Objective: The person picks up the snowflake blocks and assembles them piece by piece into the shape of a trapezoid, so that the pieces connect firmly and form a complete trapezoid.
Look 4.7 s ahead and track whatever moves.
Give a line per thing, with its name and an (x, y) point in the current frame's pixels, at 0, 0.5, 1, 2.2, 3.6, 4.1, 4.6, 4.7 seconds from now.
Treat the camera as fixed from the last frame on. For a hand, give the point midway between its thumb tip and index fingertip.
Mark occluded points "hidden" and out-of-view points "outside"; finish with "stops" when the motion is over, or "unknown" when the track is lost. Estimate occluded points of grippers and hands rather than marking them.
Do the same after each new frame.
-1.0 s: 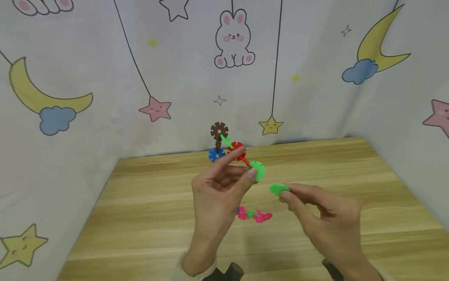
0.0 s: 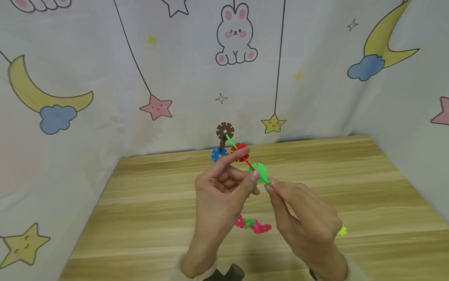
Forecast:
multicolored snowflake block chain: (240, 152) (245, 146) (235, 142) (229, 140) (227, 139) (215, 144) (208, 141) (207, 142)
green snowflake block: (266, 179) hidden hidden (256, 170) (261, 167) (245, 163) (237, 159) (236, 158)
pink snowflake block: (326, 225) (326, 225) (326, 225) (269, 188) (272, 173) (259, 169) (250, 166) (250, 165)
left hand: (250, 161) (258, 159) (255, 164) (255, 167) (260, 168) (251, 162) (243, 157) (242, 157)
right hand: (264, 187) (273, 182) (319, 215) (268, 186) (268, 173) (290, 186) (332, 226) (332, 227)

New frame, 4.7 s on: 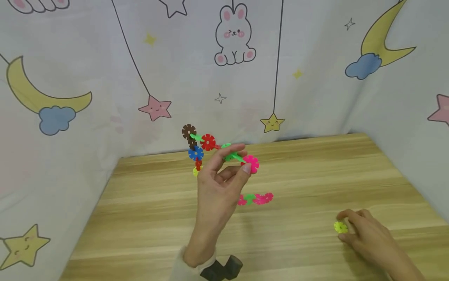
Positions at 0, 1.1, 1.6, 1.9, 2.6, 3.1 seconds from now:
multicolored snowflake block chain: (208, 142) (214, 143) (213, 145) (217, 148) (214, 151) (199, 148)
green snowflake block: (237, 157) (245, 163) (245, 165) (251, 171) (247, 166) (230, 160)
pink snowflake block: (250, 164) (258, 169) (257, 172) (260, 175) (259, 170) (242, 163)
yellow snowflake block: (340, 227) (272, 182) (263, 180) (267, 181) (269, 175) (254, 167)
left hand: (243, 156) (249, 162) (250, 165) (257, 170) (257, 166) (250, 161)
right hand: (331, 225) (267, 188) (260, 181) (265, 183) (269, 185) (270, 173)

